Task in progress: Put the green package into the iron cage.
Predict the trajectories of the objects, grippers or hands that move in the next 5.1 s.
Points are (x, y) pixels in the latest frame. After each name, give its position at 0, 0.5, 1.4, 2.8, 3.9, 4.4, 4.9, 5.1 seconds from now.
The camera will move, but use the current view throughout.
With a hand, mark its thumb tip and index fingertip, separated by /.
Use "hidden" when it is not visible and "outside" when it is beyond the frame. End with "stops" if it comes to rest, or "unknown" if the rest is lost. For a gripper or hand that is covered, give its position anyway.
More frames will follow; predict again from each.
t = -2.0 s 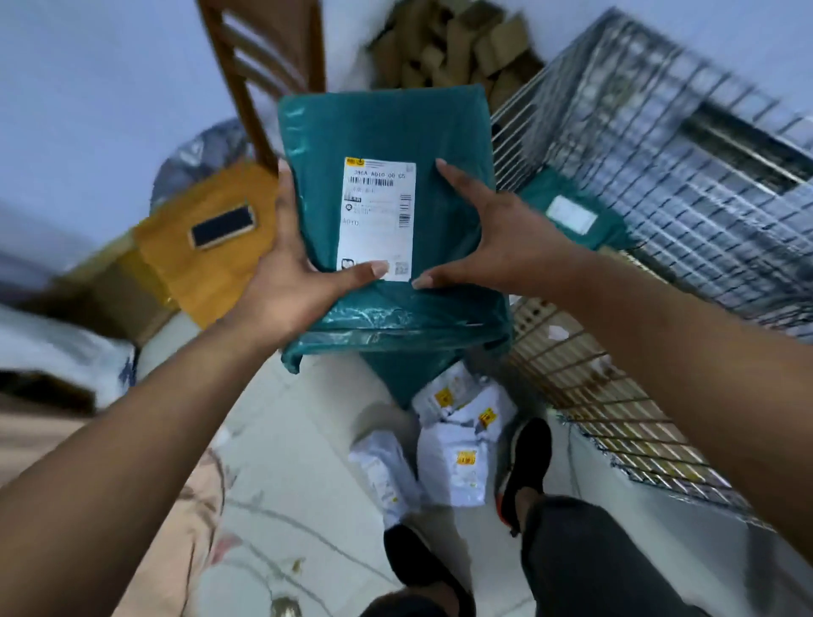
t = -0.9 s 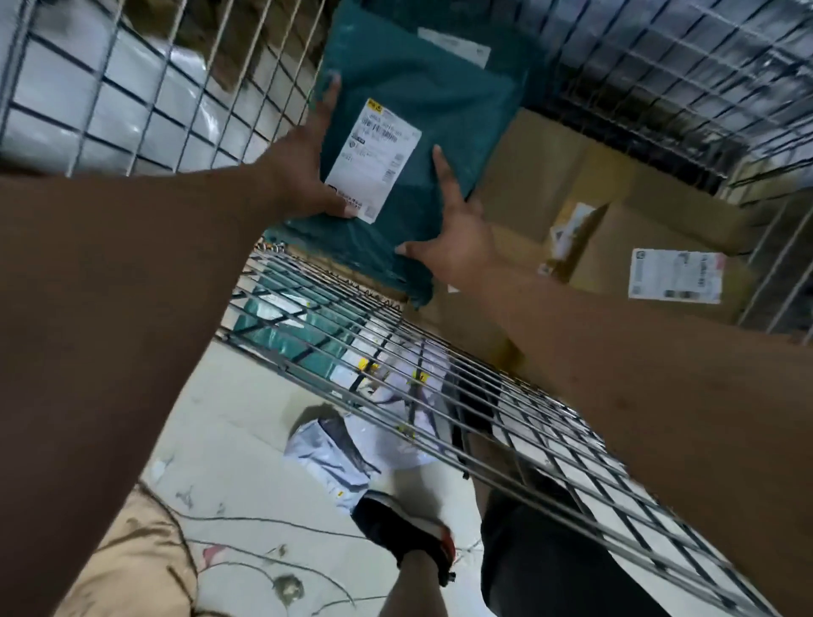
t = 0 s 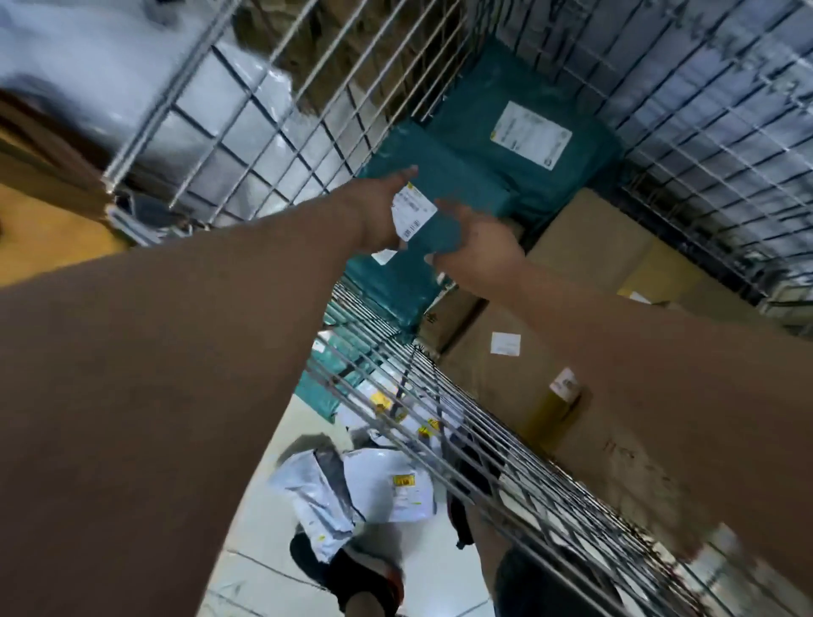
green package with handwritten label: (337, 366) (337, 366) (337, 366) (215, 368) outside (593, 218) (550, 316) (541, 325)
left hand: (403, 244)/(412, 159) (108, 382)/(91, 299) (229, 525)/(208, 485) (217, 422)/(166, 372) unknown
right hand: (431, 257)/(441, 201) (98, 414)/(84, 265) (310, 448)/(291, 382) (247, 422)/(236, 339) unknown

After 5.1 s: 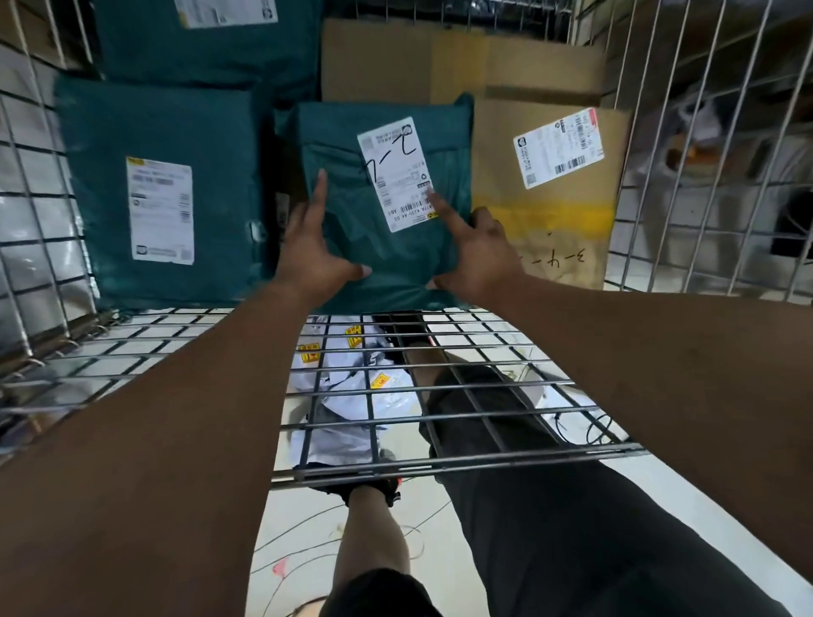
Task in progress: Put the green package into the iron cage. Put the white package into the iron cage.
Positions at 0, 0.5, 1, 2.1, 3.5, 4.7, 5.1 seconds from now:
green package with handwritten label: (384, 204) (396, 216) stops
white package with yellow fragile sticker: (353, 338) (353, 338) (353, 338) (353, 338) (297, 391) outside (70, 271)
left hand: (373, 274)/(322, 175) (304, 237)/(268, 135) outside (292, 450)/(245, 432) (292, 429)/(295, 434) outside (22, 460)/outside
right hand: (428, 283)/(435, 191) (323, 229)/(324, 137) outside (301, 402)/(272, 363) (291, 400)/(279, 339) unknown

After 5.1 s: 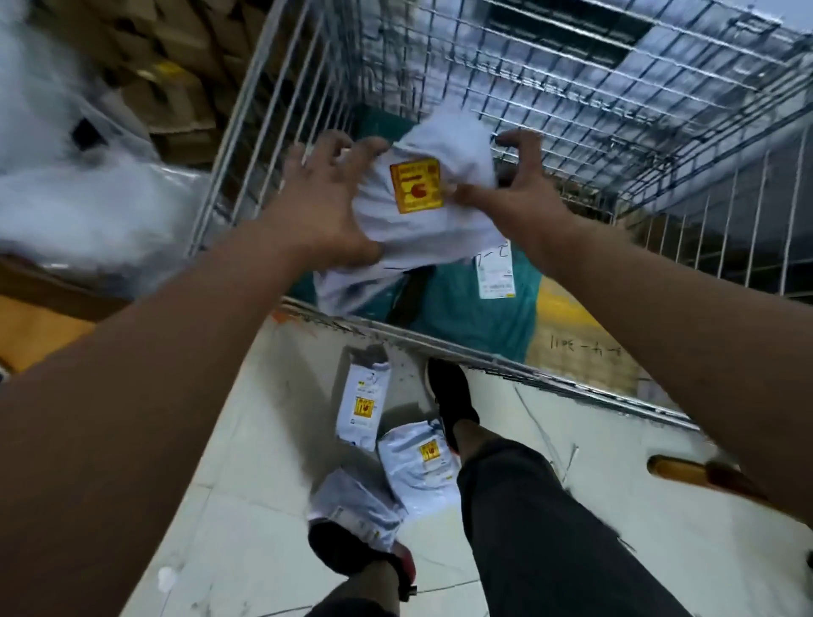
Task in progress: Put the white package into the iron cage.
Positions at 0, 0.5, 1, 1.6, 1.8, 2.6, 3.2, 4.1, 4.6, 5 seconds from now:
white package with yellow fragile sticker: (413, 204) (366, 262) (345, 281) stops
small boxy white package: (363, 403) (363, 403) (363, 403) (363, 403) (363, 403) (363, 403) (356, 404) (130, 496) (312, 253) (492, 207)
left hand: (383, 253)/(375, 151) (321, 277)/(360, 221) (306, 280)/(322, 235) (324, 227)/(312, 191) (301, 208)/(282, 162) (332, 465)/(285, 432) (381, 425)/(334, 401) (114, 582)/(80, 470) (243, 341)/(179, 148) (427, 247)/(459, 131)
right hand: (440, 188)/(491, 148) (385, 279)/(409, 247) (357, 289)/(383, 258) (346, 234)/(345, 194) (310, 234)/(308, 197) (359, 435)/(335, 389) (383, 399)/(346, 377) (232, 508)/(152, 413) (407, 337)/(386, 183) (538, 271)/(545, 176)

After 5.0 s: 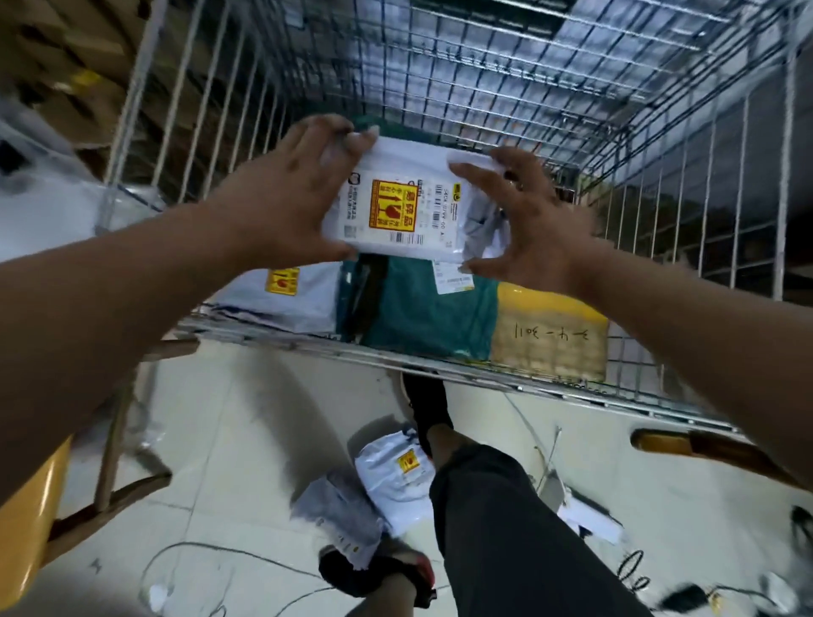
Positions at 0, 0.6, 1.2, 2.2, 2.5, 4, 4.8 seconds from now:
small boxy white package: (413, 204) (350, 161) (319, 228) hidden hidden (315, 226) (315, 226)
crumpled white package with barcode label: (340, 515) (340, 515) (340, 515) (340, 515) (340, 515) (200, 564) (143, 394)
left hand: (349, 253)/(364, 124) (301, 198)/(319, 106) (278, 231)/(291, 185) (75, 453)/(71, 417) (234, 592)/(215, 563) (216, 605)/(164, 551) (185, 437)/(115, 265)
right hand: (471, 267)/(465, 165) (385, 209)/(380, 135) (347, 256)/(340, 206) (89, 454)/(72, 417) (268, 570)/(247, 545) (227, 601)/(158, 536) (272, 404)/(215, 228)

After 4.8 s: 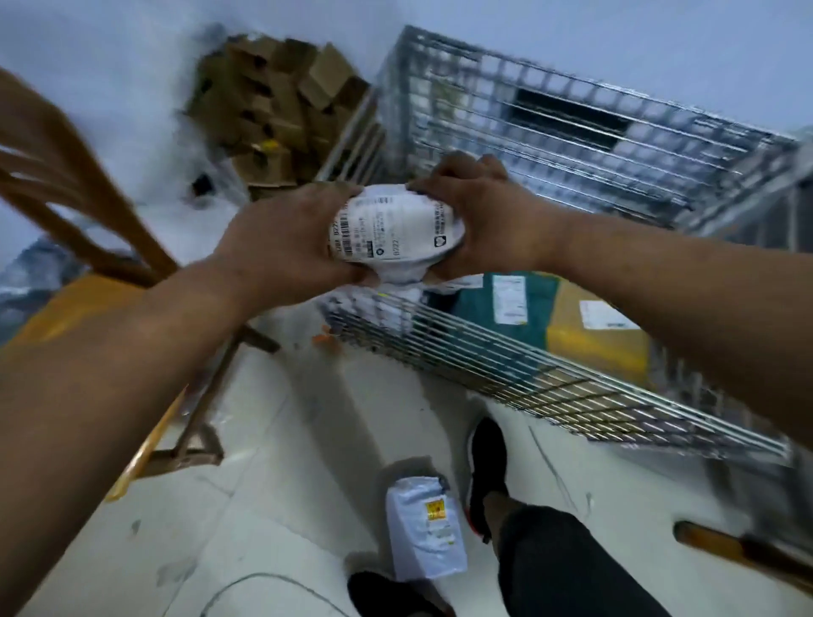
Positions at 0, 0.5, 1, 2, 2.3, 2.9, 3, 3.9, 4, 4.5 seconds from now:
crumpled white package with barcode label: (396, 232) (576, 277) (605, 365) stops
flat white package with sticker and label: (426, 527) (426, 527) (426, 527) (426, 527) (426, 527) (426, 527) (423, 519) (385, 479) (364, 459) (290, 380)
left hand: (386, 279)/(368, 195) (560, 301)/(560, 244) (586, 372)/(585, 330) (481, 269)/(476, 251) (377, 355)/(372, 327) (400, 543)/(361, 498) (420, 545)/(374, 506) (368, 494)/(357, 492) (345, 483)/(337, 478) (219, 405)/(236, 402)
right hand: (426, 280)/(413, 190) (609, 311)/(611, 252) (648, 388)/(630, 334) (492, 292)/(486, 255) (385, 362)/(374, 336) (415, 520)/(387, 472) (424, 531)/(401, 479) (387, 489)/(397, 437) (368, 473)/(393, 418) (299, 376)/(324, 339)

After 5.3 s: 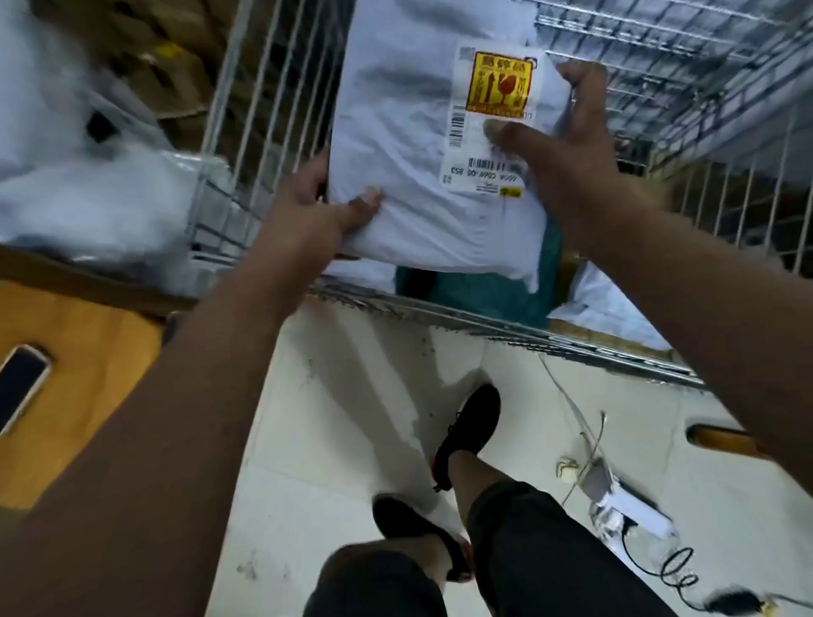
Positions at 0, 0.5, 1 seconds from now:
flat white package with sticker and label: (445, 140) (517, 218) (509, 277)
left hand: (387, 192)/(376, 158) (487, 174)/(490, 146) (478, 249)/(506, 208)
right hand: (497, 141)/(550, 108) (552, 233)/(590, 187) (562, 282)/(570, 254)

